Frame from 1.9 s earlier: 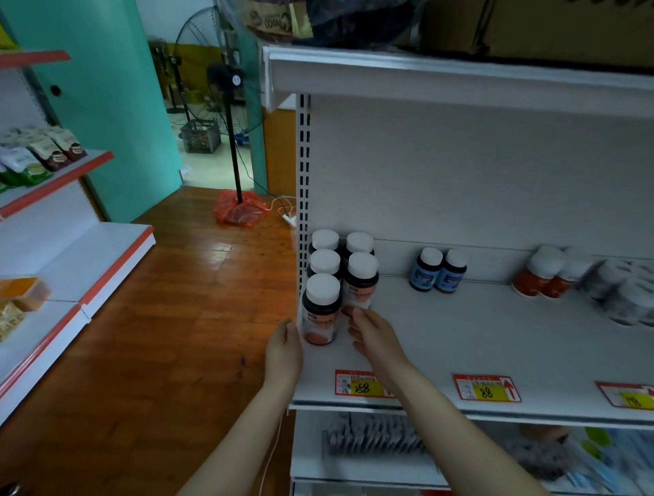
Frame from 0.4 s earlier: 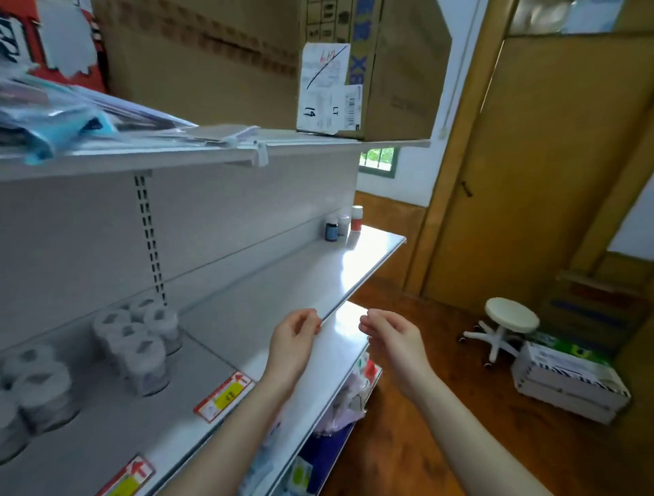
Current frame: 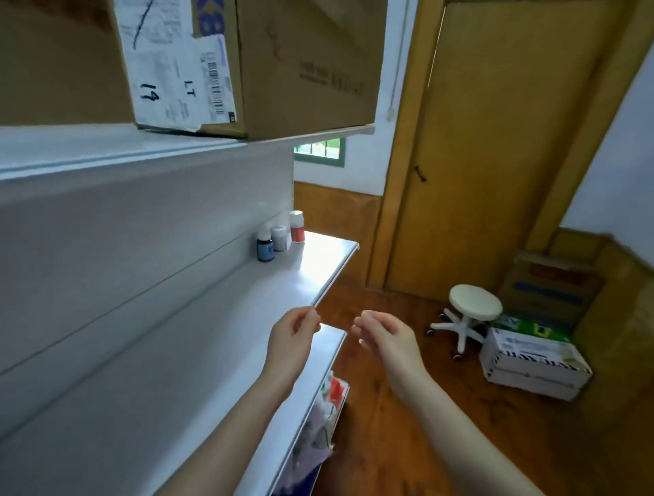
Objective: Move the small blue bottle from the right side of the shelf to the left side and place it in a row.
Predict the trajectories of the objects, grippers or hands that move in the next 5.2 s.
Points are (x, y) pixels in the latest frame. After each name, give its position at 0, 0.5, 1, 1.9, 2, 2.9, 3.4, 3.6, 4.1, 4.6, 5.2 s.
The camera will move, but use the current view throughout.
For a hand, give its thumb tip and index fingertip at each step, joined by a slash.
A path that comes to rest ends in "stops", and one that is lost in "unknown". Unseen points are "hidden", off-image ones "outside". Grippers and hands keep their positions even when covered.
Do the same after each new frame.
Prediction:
small dark bottle with blue label: (265, 246) (265, 246) (265, 246) (274, 223) (277, 217) (192, 345) hidden hidden hidden hidden hidden
left hand: (314, 309)/(319, 307) (321, 253)/(323, 253) (272, 243)/(272, 246) (267, 221)/(267, 222) (268, 216)/(271, 215) (189, 359)/(193, 340) unknown
right hand: (361, 313)/(357, 311) (356, 240)/(353, 241) (300, 232)/(297, 232) (286, 223)/(283, 215) (287, 215)/(283, 209) (206, 336)/(189, 332) unknown

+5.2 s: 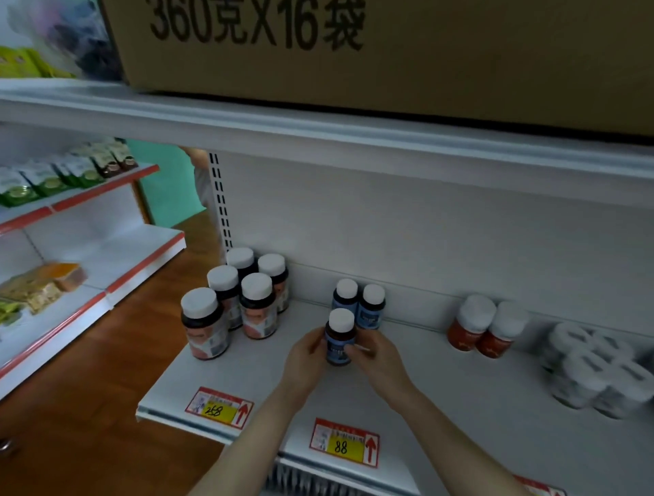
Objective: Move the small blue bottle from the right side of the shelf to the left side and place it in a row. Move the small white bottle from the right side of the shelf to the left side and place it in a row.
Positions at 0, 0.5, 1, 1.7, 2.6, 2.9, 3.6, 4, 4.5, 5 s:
small dark bottle with blue label: (340, 337) (338, 324) (340, 322) stops
left hand: (324, 339)/(334, 327) (322, 327)/(332, 312) (322, 326)/(334, 310) (345, 312)/(354, 310) outside unknown
right hand: (345, 343)/(347, 328) (341, 331)/(346, 322) (342, 331)/(349, 320) (400, 334)/(400, 331) unknown

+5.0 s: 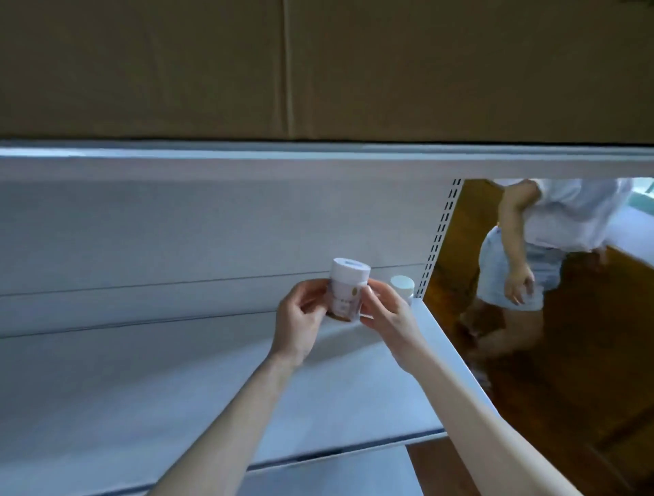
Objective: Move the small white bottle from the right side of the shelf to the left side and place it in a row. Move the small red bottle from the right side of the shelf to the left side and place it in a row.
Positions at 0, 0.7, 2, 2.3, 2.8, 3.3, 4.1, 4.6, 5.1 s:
small white bottle with gold-trimmed label: (347, 289) (113, 376) outside outside outside outside outside outside outside
left hand: (328, 298)/(332, 285) (59, 398)/(77, 370) outside outside outside outside outside outside outside
right hand: (359, 287)/(352, 284) (138, 357)/(117, 374) outside outside outside outside outside outside outside

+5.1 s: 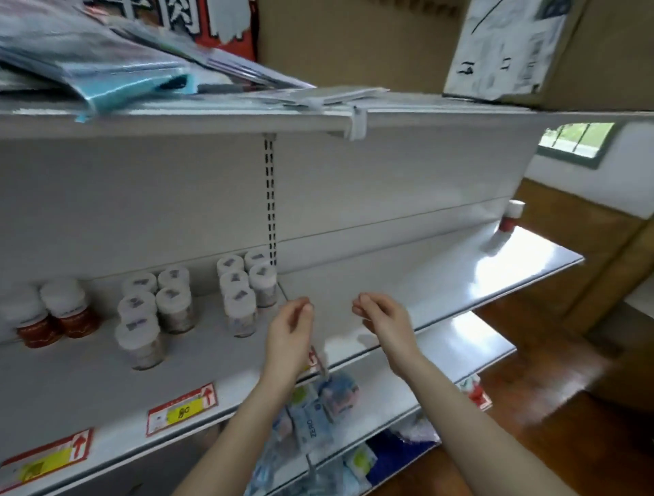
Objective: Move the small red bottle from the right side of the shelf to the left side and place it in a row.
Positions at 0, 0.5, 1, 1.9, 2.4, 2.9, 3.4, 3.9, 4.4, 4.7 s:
small white bottle with red label: (511, 217) (511, 217) (511, 217) (511, 217) (518, 212) (515, 201) (455, 240) (328, 337) (25, 386) outside
left hand: (309, 306)/(314, 301) (537, 275)/(543, 272) (547, 224)/(543, 222) (516, 219)/(518, 219) (517, 216)/(515, 209) (515, 205)/(517, 192) (460, 248)/(461, 230) (344, 350)/(322, 331) (10, 411)/outside outside
right hand: (359, 298)/(354, 301) (582, 275)/(580, 273) (582, 224)/(581, 223) (534, 212)/(530, 216) (531, 209)/(529, 205) (525, 198)/(524, 193) (466, 233)/(455, 227) (328, 317)/(327, 313) (26, 355)/(1, 339) outside

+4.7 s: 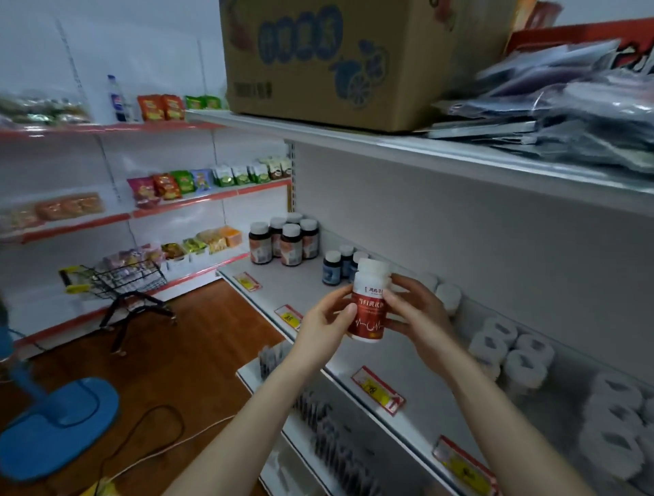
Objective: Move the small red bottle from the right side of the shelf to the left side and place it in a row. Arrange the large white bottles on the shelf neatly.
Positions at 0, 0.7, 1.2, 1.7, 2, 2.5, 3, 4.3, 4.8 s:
small white bottle with red label: (369, 301) (392, 310) (405, 310) stops
left hand: (357, 303)/(355, 282) (385, 324)/(391, 303) (397, 317)/(402, 301) (397, 317)/(404, 300) (397, 316)/(405, 299) (397, 315)/(405, 299) (393, 303)/(394, 295) (578, 398)/(584, 418) (593, 386)/(631, 412)
right hand: (382, 288)/(381, 275) (399, 304)/(397, 293) (416, 303)/(411, 298) (419, 304)/(411, 299) (420, 303)/(414, 298) (418, 301)/(413, 298) (422, 302)/(418, 313) outside outside

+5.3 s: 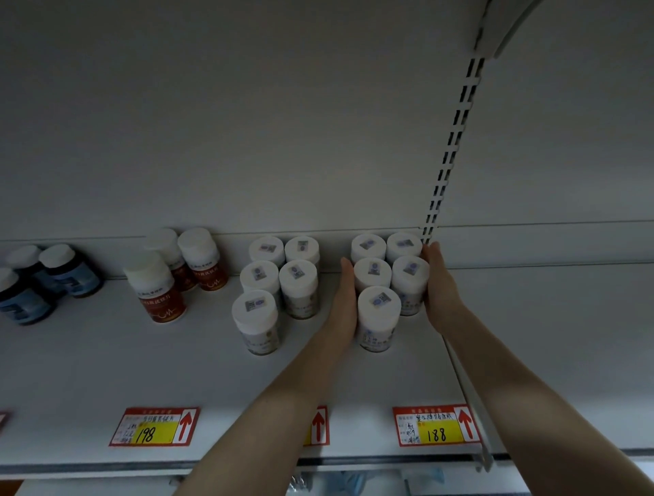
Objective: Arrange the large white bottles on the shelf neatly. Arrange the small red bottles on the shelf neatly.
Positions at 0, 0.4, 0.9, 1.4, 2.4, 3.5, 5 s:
left hand: (349, 259)/(379, 260) (349, 256)/(386, 257) (251, 246)/(275, 234) (210, 264)/(219, 256) (238, 260)/(274, 260) (116, 256)/(153, 254) outside
right hand: (428, 241)/(401, 246) (438, 241)/(426, 240) (373, 215)/(364, 209) (329, 241)/(318, 247) (314, 239)/(303, 247) (224, 257)/(229, 256) (92, 204)/(90, 197)

